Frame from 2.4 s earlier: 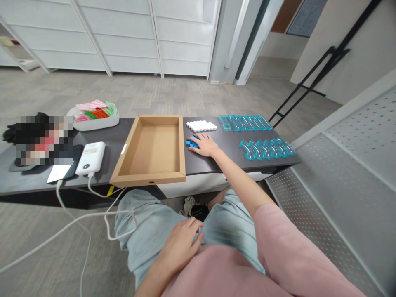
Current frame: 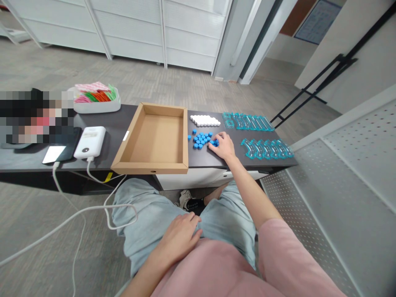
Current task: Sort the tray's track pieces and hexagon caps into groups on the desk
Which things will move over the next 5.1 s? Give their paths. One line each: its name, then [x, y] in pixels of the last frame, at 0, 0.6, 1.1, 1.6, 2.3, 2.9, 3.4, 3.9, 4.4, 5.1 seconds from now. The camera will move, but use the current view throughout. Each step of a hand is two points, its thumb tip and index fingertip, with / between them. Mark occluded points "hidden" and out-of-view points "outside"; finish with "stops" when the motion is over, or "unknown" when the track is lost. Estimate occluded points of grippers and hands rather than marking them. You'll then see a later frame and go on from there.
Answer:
bunch of blue hexagon caps: [215, 144] [215, 140] [220, 137] [224, 135] [150, 143] [150, 143] [150, 143] [150, 143] [150, 143] hidden
bunch of blue hexagon caps: [202, 139] [202, 139] [202, 139] [202, 139] [202, 139] [200, 140] [201, 141] [202, 140] [181, 129] [150, 149]
left hand: [198, 230]/[201, 227] [199, 231]/[200, 227] [197, 232]/[197, 226] [196, 231]/[195, 226] [193, 229]/[191, 224] stops
right hand: [209, 144]/[211, 141] [207, 143]/[210, 139] [215, 136]/[217, 136] [222, 119]/[224, 130] [158, 116]/[160, 124] [192, 151]/[196, 129] [196, 143]/[197, 139] [198, 142]/[199, 139] [175, 131]/[174, 128] [190, 135]/[188, 127]

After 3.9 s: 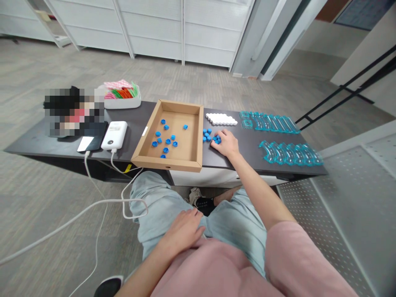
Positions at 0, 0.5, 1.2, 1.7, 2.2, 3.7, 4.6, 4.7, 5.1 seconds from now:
bunch of blue hexagon caps: [217, 139] [196, 127] [166, 145] [166, 145] [166, 145] hidden hidden hidden hidden
bunch of white hexagon caps: [219, 120] [219, 120] [219, 120] [219, 120] [219, 120] [224, 118] [212, 137] stops
right hand: [212, 141]/[214, 138] [191, 129]/[190, 126] [204, 133]/[203, 125] [203, 141]/[201, 138] [206, 137]/[208, 140] [206, 122]/[206, 113] [207, 137]/[206, 130] stops

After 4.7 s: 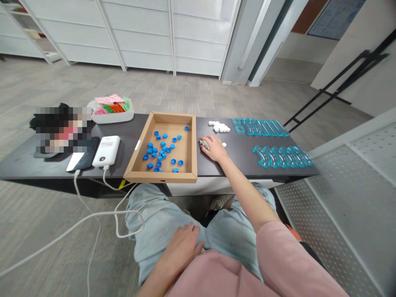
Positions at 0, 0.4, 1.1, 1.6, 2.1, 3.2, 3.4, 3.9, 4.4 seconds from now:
bunch of white hexagon caps: [206, 145] [207, 145] [214, 140] [171, 150] [173, 157] [173, 157] [173, 157] [174, 162] [174, 161]
small bunch of white hexagon caps: hidden hidden [204, 149] [204, 149] [210, 150] [163, 136] [148, 142] stops
right hand: [202, 146]/[200, 139] [204, 144]/[200, 140] [209, 137]/[206, 136] [170, 149]/[166, 146] [208, 140]/[209, 134] [164, 130]/[165, 136] [149, 147]/[151, 139] [163, 152]/[159, 142] [161, 150]/[164, 147]

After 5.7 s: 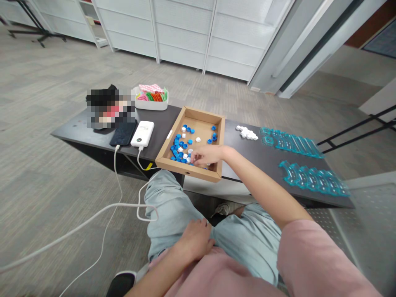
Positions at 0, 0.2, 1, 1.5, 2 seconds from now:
right hand: [197, 163]/[193, 164] [198, 152]/[196, 151] [185, 152]/[184, 148] [190, 158]/[188, 156] [209, 135]/[207, 133]

